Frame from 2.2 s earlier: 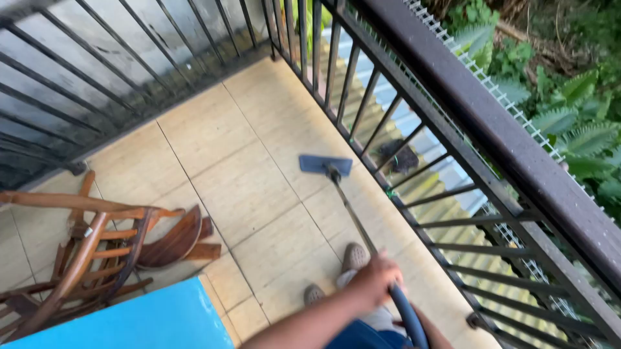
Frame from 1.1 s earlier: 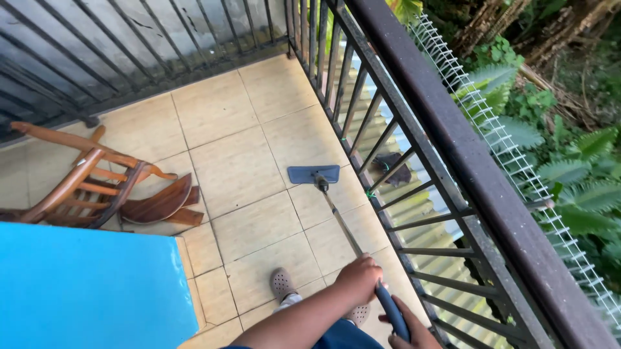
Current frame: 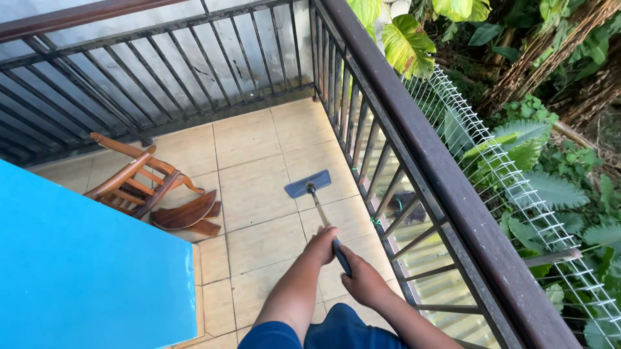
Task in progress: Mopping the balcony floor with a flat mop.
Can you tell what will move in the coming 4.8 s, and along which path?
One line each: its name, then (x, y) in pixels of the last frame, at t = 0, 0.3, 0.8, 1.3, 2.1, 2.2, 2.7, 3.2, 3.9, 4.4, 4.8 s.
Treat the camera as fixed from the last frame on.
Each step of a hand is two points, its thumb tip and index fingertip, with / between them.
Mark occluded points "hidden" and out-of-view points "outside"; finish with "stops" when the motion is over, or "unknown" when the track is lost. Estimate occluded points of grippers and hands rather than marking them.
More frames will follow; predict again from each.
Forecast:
flat mop with blue head: (319, 207) (321, 206) (322, 213) (308, 234) (271, 220) (269, 219) (237, 172) (254, 192) (259, 184) (308, 220) (309, 203)
left hand: (332, 243)/(340, 230) (342, 244)/(350, 241) (352, 257)/(354, 259) (356, 276)/(358, 281) (321, 256)/(324, 259) (319, 261)/(323, 262) (274, 210)/(280, 214) (296, 232)/(307, 229) (311, 231)/(318, 228) (348, 279)/(367, 274) (339, 267)/(347, 268)
right hand: (347, 277)/(339, 243) (355, 270)/(352, 237) (369, 290)/(358, 255) (377, 314)/(369, 278) (341, 288)/(323, 256) (344, 293)/(327, 260) (281, 230)/(274, 206) (327, 272)/(317, 241) (314, 262)/(306, 233) (367, 329)/(357, 286) (332, 304)/(333, 270)

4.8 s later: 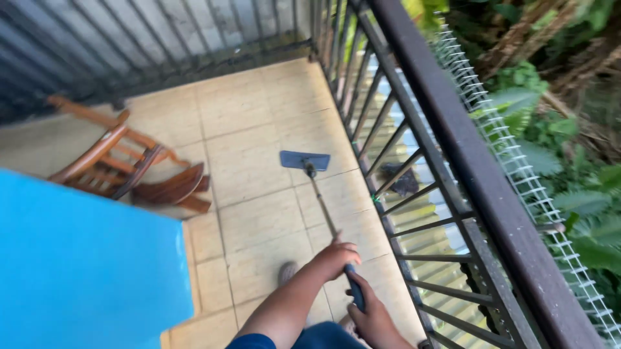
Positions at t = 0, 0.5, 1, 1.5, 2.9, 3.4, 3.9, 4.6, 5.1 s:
flat mop with blue head: (319, 197) (331, 145) (340, 159) (351, 171) (354, 227) (353, 226) (368, 250) (352, 233) (380, 261)
left hand: (352, 263)/(361, 265) (370, 194)/(371, 195) (351, 221)/(357, 225) (378, 236)/(378, 233) (371, 304)/(391, 292) (360, 290)/(368, 292) (379, 335)/(382, 336) (362, 308)/(366, 309) (396, 348)/(410, 347)
right hand: (352, 309)/(351, 271) (371, 220)/(370, 194) (344, 259)/(353, 230) (371, 283)/(383, 249) outside/(384, 315) (368, 346)/(366, 308) outside outside/(374, 328) outside

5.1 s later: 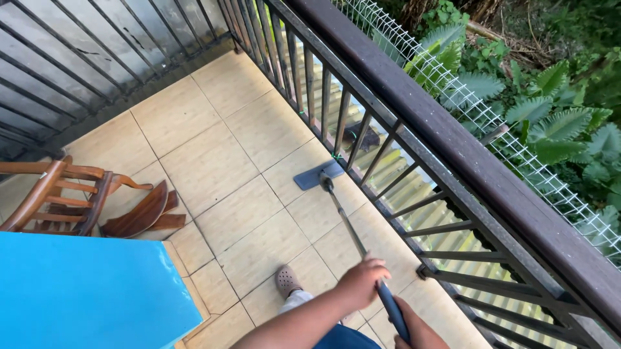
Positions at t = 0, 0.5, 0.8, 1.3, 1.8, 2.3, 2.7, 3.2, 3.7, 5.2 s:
flat mop with blue head: (342, 212) (335, 201) (328, 210) (265, 216) (229, 290) (209, 319) (268, 310) (230, 267) (230, 323) (322, 263)
left hand: (377, 285)/(389, 279) (363, 264)/(365, 264) (362, 277)/(363, 277) (306, 263)/(312, 261) (303, 316)/(311, 314) (286, 339)/(299, 329) outside (284, 301)/(292, 298) (313, 347)/(311, 337) (382, 342)/(381, 329)
right hand: (400, 339)/(393, 295) (384, 312)/(379, 277) (387, 327)/(378, 287) (332, 311)/(318, 277) outside/(315, 326) outside outside outside/(294, 322) outside outside

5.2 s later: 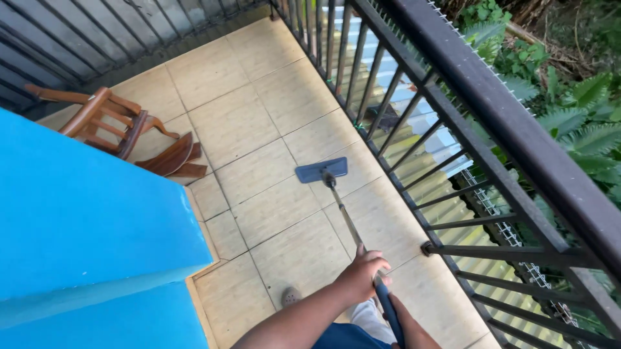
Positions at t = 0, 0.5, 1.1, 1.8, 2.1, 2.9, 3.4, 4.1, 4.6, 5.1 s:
flat mop with blue head: (342, 207) (371, 160) (381, 169) (360, 199) (354, 208) (364, 232) (370, 217) (361, 224) (317, 212) (277, 278)
left hand: (389, 281)/(388, 272) (403, 222)/(404, 213) (403, 237)/(405, 236) (403, 268)/(399, 260) (382, 275)/(390, 246) (384, 310)/(403, 301) (378, 280)/(403, 262) (401, 286)/(395, 279) (364, 254)/(358, 251) (362, 321)/(358, 314)
right hand: (390, 345)/(389, 294) (415, 265)/(411, 228) (424, 286)/(419, 247) (424, 318)/(419, 277) (405, 325)/(396, 279) outside/(390, 314) (408, 345)/(397, 296) outside/(411, 303) (379, 313)/(371, 290) outside/(389, 347)

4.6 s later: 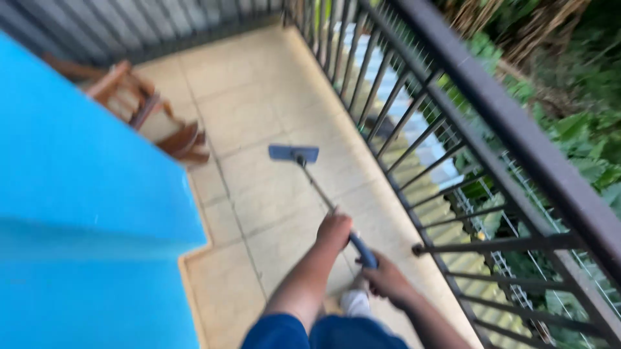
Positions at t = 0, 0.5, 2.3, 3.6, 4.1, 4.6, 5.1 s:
flat mop with blue head: (313, 182) (270, 241) (346, 256) (356, 237) (432, 282) (427, 258) (411, 265)
left hand: (354, 229)/(349, 226) (348, 287)/(344, 281) (418, 339)/(428, 334) (385, 290)/(391, 295) (449, 348)/(451, 348) (412, 316)/(425, 318) (410, 341)/(415, 342)
right hand: (365, 275)/(359, 256) (392, 328)/(371, 311) outside outside/(412, 308) outside outside/(446, 329) outside

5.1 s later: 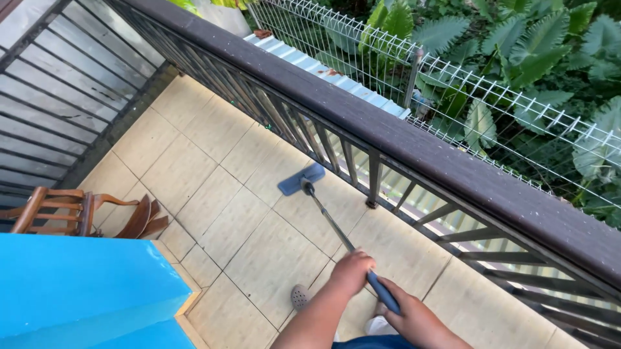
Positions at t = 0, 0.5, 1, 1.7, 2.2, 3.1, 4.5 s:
flat mop with blue head: (324, 211) (304, 243) (264, 239) (253, 271) (260, 304) (236, 347) (203, 328)
left hand: (365, 274)/(371, 272) (375, 294)/(370, 297) (316, 277)/(320, 275) (317, 295)/(321, 292) (326, 331)/(333, 325) outside (259, 313)/(258, 307)
right hand: (383, 310)/(376, 277) (389, 342)/(377, 301) (318, 315)/(315, 286) (327, 337)/(316, 309) outside/(344, 328) outside outside/(246, 348)

